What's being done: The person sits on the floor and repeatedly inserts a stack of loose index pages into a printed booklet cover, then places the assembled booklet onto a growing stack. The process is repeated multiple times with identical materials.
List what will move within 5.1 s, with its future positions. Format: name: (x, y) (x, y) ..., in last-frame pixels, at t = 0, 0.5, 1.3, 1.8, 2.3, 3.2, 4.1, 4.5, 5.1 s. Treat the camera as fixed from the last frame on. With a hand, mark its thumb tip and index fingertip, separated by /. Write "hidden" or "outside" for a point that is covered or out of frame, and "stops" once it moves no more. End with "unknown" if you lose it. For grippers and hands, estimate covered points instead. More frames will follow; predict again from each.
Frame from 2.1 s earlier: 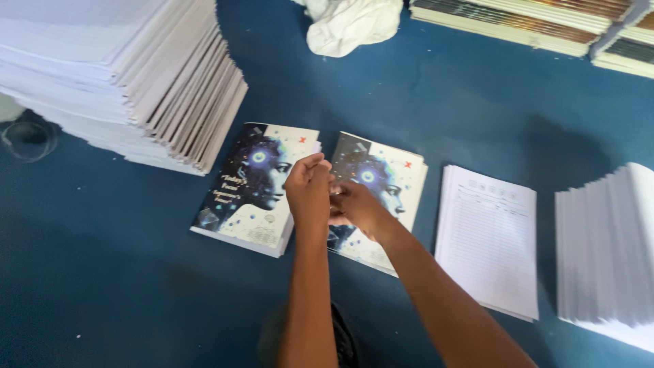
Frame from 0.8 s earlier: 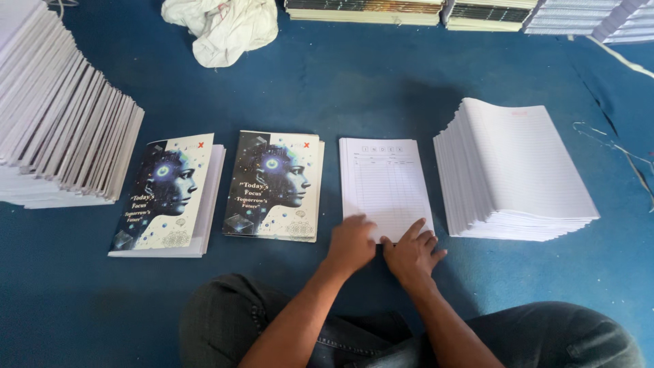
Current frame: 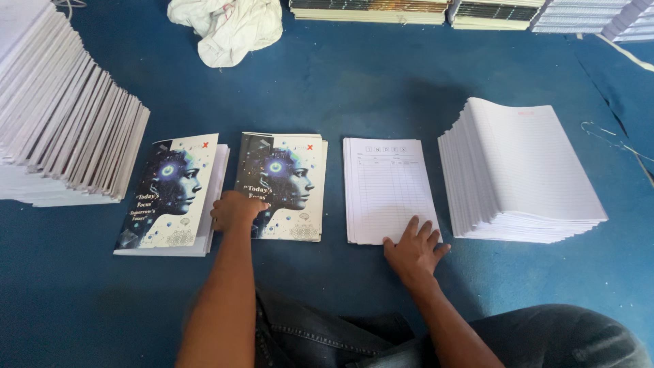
folded white index sheet: (391, 189) (392, 190) (399, 189) (392, 189) (393, 191) (363, 190) stops
folded bundle of ruled pages: (534, 159) (534, 159) (534, 159) (534, 159) (534, 159) (534, 159) (533, 159) (530, 160) (500, 168)
left hand: (266, 206)/(226, 202) (268, 207)/(234, 205) (258, 198)/(223, 190) (357, 227)/(367, 208) (365, 239)/(371, 225) (303, 197)/(291, 185) (347, 198)/(343, 181) (419, 207)/(417, 203) (464, 177)/(465, 182)
right hand: (387, 241)/(419, 218) (355, 243)/(371, 215) (359, 245)/(374, 221) (400, 234)/(444, 222) (400, 233)/(423, 204) (383, 237)/(394, 214) (488, 198)/(503, 183) (489, 191)/(503, 175) (485, 187)/(493, 180)

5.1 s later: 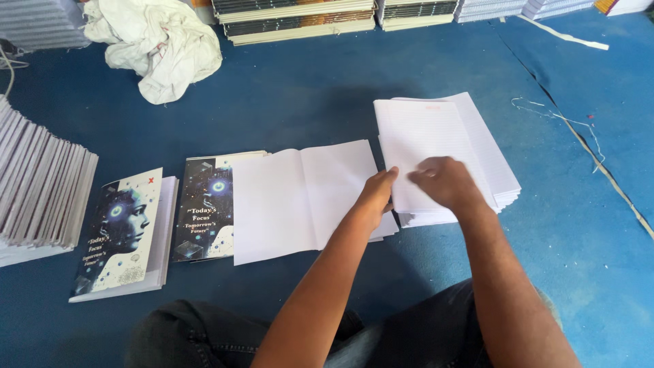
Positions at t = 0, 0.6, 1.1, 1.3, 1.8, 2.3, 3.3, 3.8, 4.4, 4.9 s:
folded white index sheet: (309, 200) (309, 200) (309, 200) (309, 200) (297, 201) (298, 202) (324, 192) (316, 182) stops
folded bundle of ruled pages: (429, 155) (412, 164) (389, 156) (372, 161) (358, 163) (351, 172) (335, 180) (323, 177) (320, 177) (320, 181)
left hand: (394, 170)/(400, 173) (373, 171)/(379, 175) (341, 179)/(350, 176) (326, 180)/(336, 177) (260, 229)/(226, 227) (249, 221)/(244, 207) (291, 205)/(276, 188) (274, 189)/(272, 176) (271, 187)/(269, 173) (283, 192)/(291, 194)
right hand: (408, 176)/(419, 168) (422, 174)/(458, 183) (413, 159)/(421, 169) (390, 177)/(399, 171) (370, 181)/(376, 169) (366, 188)/(373, 176) (352, 197)/(355, 189) (341, 187)/(341, 183) (340, 193)/(340, 181) (340, 194)/(340, 189)

